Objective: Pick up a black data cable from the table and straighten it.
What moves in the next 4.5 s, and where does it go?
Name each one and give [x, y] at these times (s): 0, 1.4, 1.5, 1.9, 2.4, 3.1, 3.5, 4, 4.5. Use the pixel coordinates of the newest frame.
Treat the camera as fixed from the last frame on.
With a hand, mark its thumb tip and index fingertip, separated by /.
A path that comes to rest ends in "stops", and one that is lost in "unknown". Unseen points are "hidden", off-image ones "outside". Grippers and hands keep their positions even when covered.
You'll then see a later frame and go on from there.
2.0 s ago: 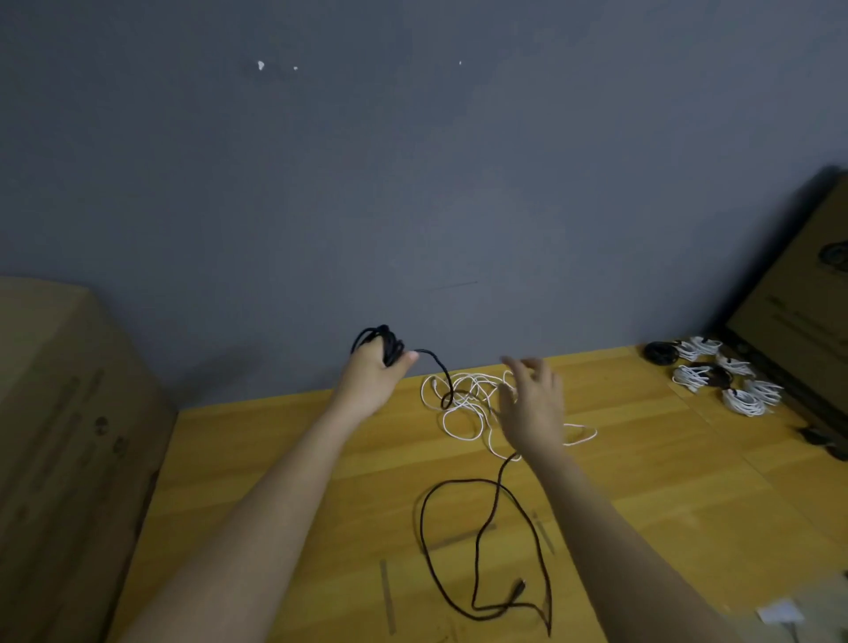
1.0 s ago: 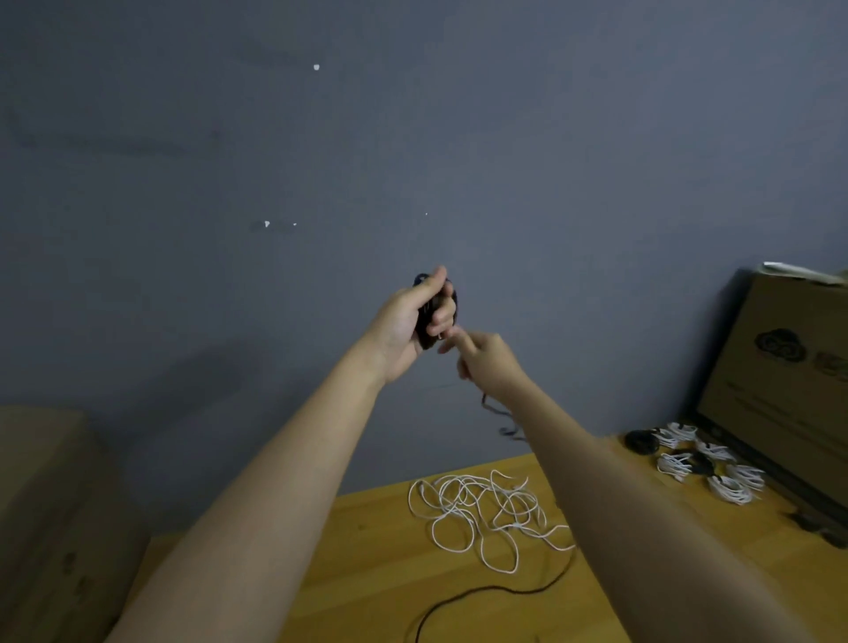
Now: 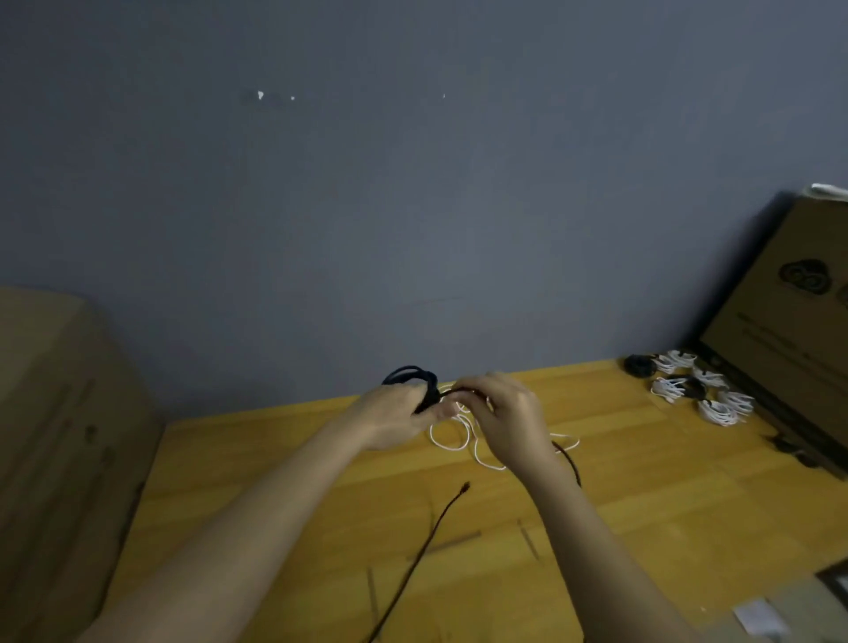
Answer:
black data cable: [416, 387] [397, 493] [392, 495] [375, 472] [348, 482] [362, 441] [389, 489] [377, 429] [362, 483]
left hand: [459, 402]/[424, 417] [397, 445]/[398, 480] [389, 448]/[392, 483] [372, 435]/[377, 446] [373, 483]/[357, 482] [383, 438]/[382, 453] [405, 484]/[395, 514] [364, 396]/[382, 424] [390, 480]/[371, 510]
right hand: [456, 390]/[453, 388] [412, 454]/[394, 491] [406, 459]/[391, 485] [384, 504]/[375, 496] [387, 520]/[380, 515] [374, 544]/[361, 542] [417, 472]/[423, 471] [397, 504]/[388, 521] [435, 479]/[432, 474]

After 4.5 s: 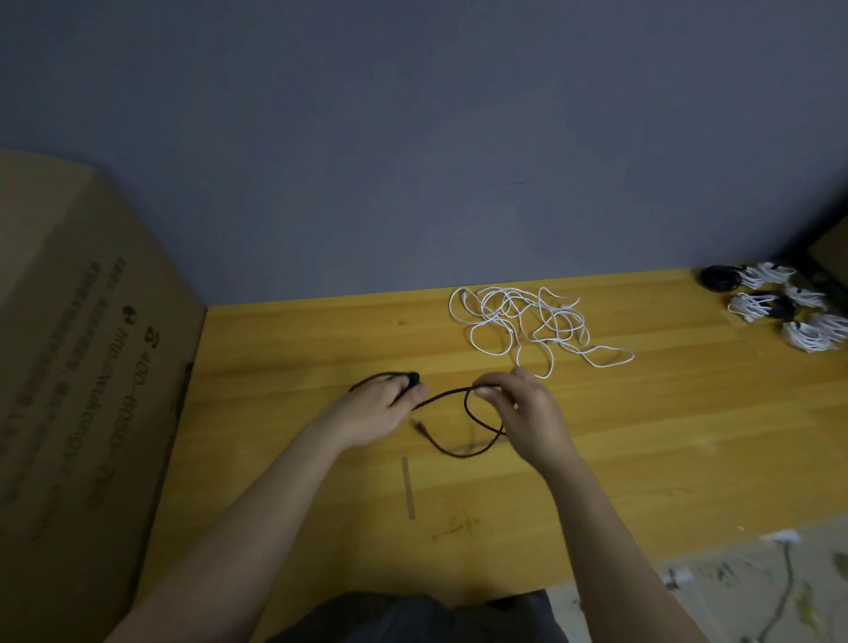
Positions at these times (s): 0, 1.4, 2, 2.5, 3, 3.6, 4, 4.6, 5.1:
black data cable: [400, 384] [439, 385] [402, 390] [432, 425] [443, 410] [449, 408] [449, 431] [463, 396] [480, 446]
left hand: [430, 385]/[409, 411] [419, 340]/[442, 397] [429, 388]/[411, 416] [407, 364]/[431, 436] [431, 354]/[446, 405] [442, 374]/[437, 388] [458, 378]/[463, 411] [437, 389]/[455, 407] [471, 406]/[477, 425]
right hand: [479, 388]/[476, 382] [454, 405]/[449, 410] [439, 424]/[439, 423] [450, 385]/[432, 413] [462, 378]/[444, 402] [469, 381]/[453, 393] [458, 385]/[444, 393] [485, 378]/[473, 382] [493, 420]/[488, 416]

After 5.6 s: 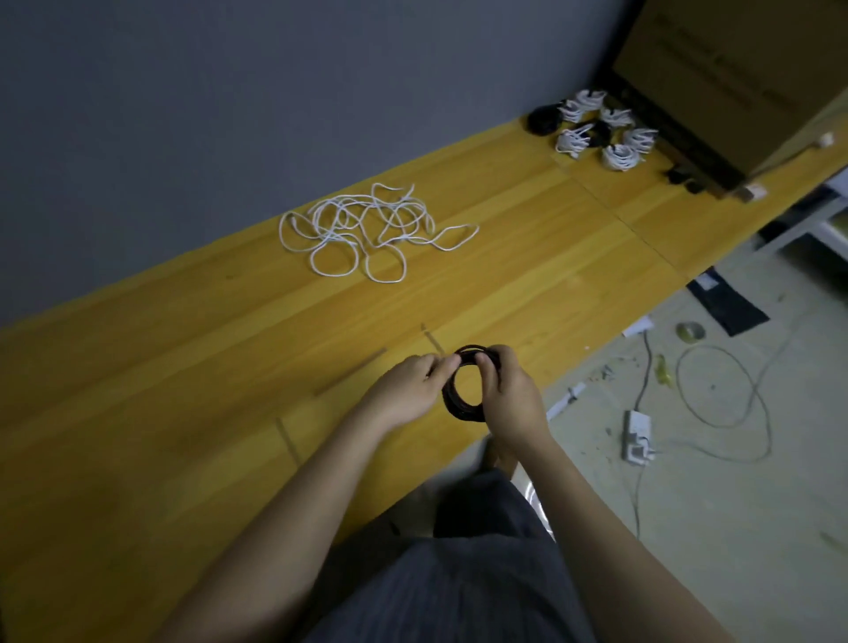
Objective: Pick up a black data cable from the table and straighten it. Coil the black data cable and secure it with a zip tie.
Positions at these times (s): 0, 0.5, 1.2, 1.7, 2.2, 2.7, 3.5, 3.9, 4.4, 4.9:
black data cable: [469, 383] [677, 320] [760, 216] [743, 199] [724, 202] [682, 204] [654, 210] [675, 196] [703, 139] [699, 150]
roll of black cable ties: [677, 175] [677, 175] [677, 175] [689, 164] [706, 154] [703, 144] [707, 128] stops
black cable tie strap: hidden hidden hidden hidden hidden hidden [614, 176] [632, 174] [665, 156] [659, 123]
left hand: [457, 351]/[453, 374] [553, 294]/[543, 309] [653, 196]/[645, 207] [685, 181]/[675, 176] [682, 174]/[676, 179] [668, 170]/[674, 175] [614, 183]/[616, 185] [630, 179]/[627, 182] [652, 155]/[657, 153] [660, 129]/[672, 108]
right hand: [480, 355]/[477, 355] [688, 295]/[685, 306] [766, 192]/[764, 204] [744, 180]/[738, 189] [726, 184]/[715, 191] [678, 189]/[660, 189] [654, 195]/[641, 197] [682, 180]/[674, 181] [707, 116]/[678, 130] [703, 123]/[681, 138]

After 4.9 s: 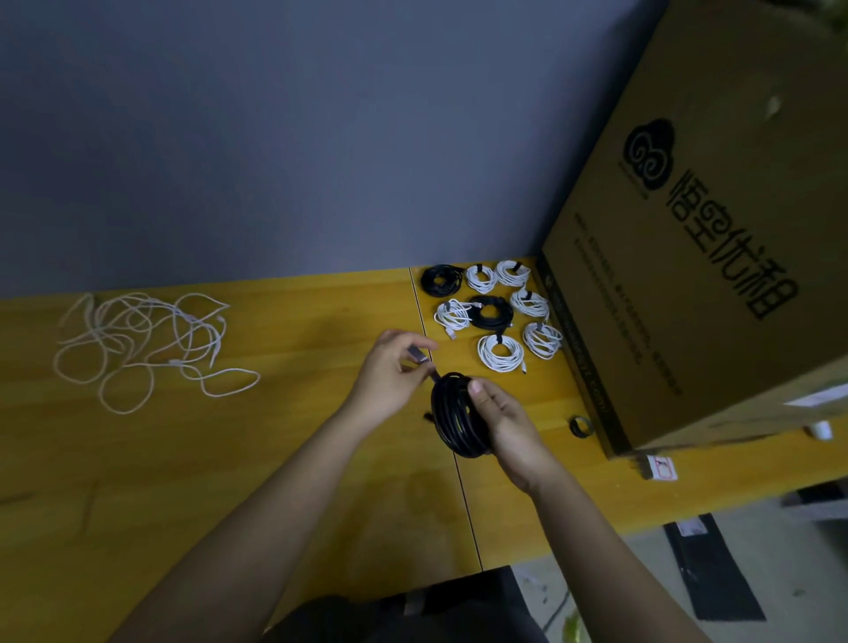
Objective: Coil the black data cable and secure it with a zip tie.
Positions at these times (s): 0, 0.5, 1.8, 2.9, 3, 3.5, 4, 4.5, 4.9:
black data cable: [460, 415] [453, 409] [467, 410] [456, 395] [455, 393] [458, 401] [469, 400] [446, 381] [464, 391]
black cable tie strap: [421, 358] [426, 358] [472, 369] [468, 351] [465, 351] [487, 348] [505, 339] [496, 330] [489, 323]
left hand: [428, 363]/[438, 346] [422, 340]/[425, 344] [466, 369]/[476, 359] [458, 340]/[471, 348] [460, 335]/[469, 348] [472, 338]/[478, 349] [472, 351]/[484, 355] [456, 341]/[458, 335] [473, 355]/[474, 353]
right hand: [471, 381]/[450, 387] [461, 374]/[450, 386] [481, 372]/[479, 366] [468, 357]/[466, 352] [464, 354]/[459, 351] [484, 349]/[480, 347] [517, 326]/[510, 325] [458, 358]/[458, 364] [490, 292]/[499, 312]

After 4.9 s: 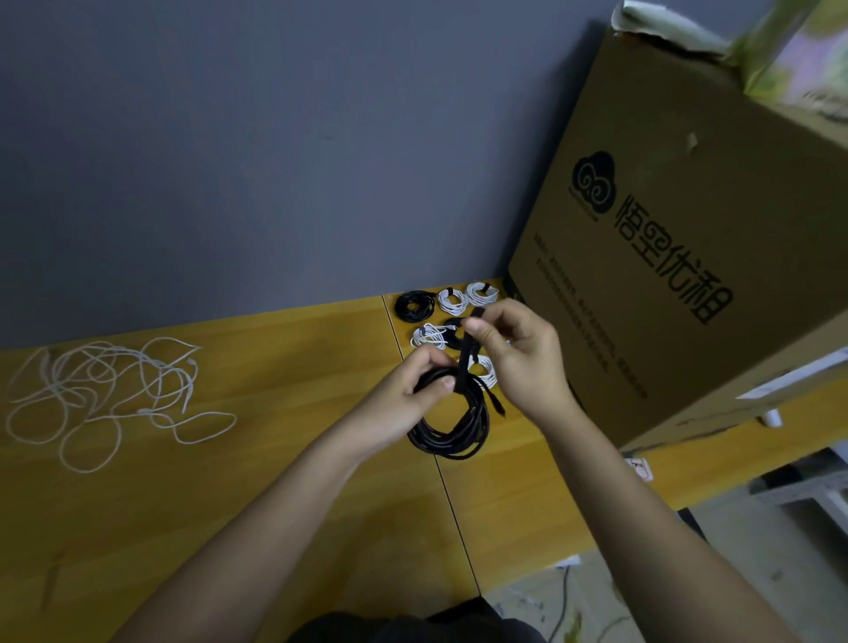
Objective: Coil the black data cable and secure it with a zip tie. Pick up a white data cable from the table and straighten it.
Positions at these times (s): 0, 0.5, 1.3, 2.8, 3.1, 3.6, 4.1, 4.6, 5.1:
black data cable: [449, 414] [450, 410] [458, 398] [474, 425] [499, 439] [526, 394] stops
black cable tie strap: [468, 347] [474, 353] [475, 366] [484, 387] [500, 405] hidden hidden hidden hidden
left hand: [454, 378]/[456, 376] [460, 380]/[469, 368] [463, 359]/[474, 352] [478, 382]/[487, 377] [496, 400]/[495, 393] [485, 383]/[488, 362] [483, 383]/[485, 368] [304, 429]/[295, 415] [34, 483]/[22, 466]
right hand: [466, 318]/[476, 336] [466, 319]/[470, 342] [455, 361]/[453, 374] [492, 387]/[486, 373] [503, 411]/[499, 391] [536, 372]/[541, 368] [519, 393]/[529, 375] [411, 417]/[392, 405] [165, 422]/[161, 404]

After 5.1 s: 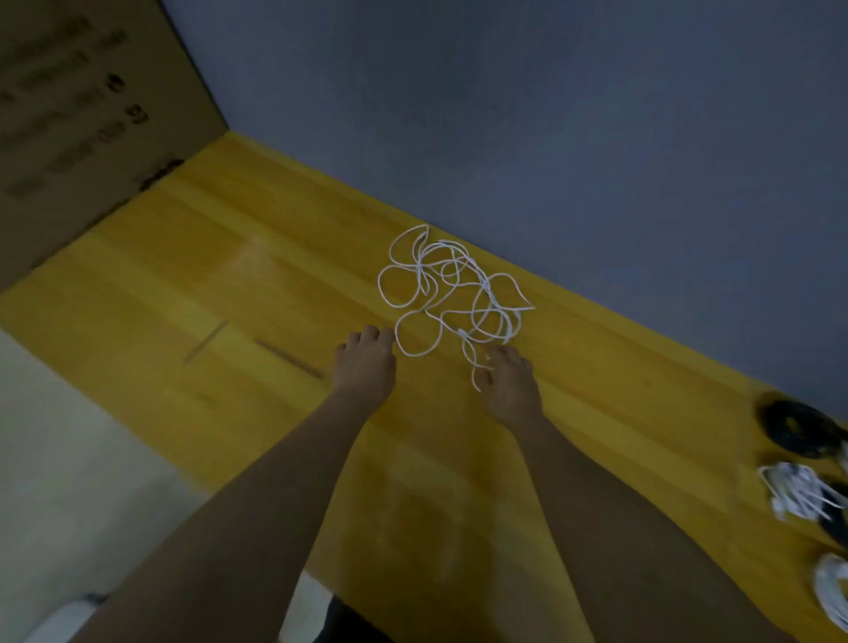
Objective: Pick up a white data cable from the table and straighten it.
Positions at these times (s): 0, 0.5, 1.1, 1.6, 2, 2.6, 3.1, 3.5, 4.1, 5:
long white data cable: [450, 294] [448, 287] [387, 272] [343, 248] [327, 236] [276, 235] [258, 204] [272, 226] [253, 218] [281, 229]
left hand: [391, 353]/[389, 331] [410, 334]/[421, 307] [411, 271]/[417, 273] [333, 134]/[333, 133] [227, 39]/[231, 47] [262, 105]/[245, 81] [219, 42]/[197, 79] [217, 40]/[215, 51] [219, 85]/[266, 62] [225, 130]/[195, 157]
right hand: [485, 368]/[487, 346] [441, 346]/[448, 345] [422, 230]/[435, 224] [341, 202]/[337, 188] [364, 237]/[367, 240] [267, 182]/[262, 186] [277, 147]/[283, 157] [272, 202]/[307, 203] [216, 212]/[221, 200] [322, 232]/[331, 231]

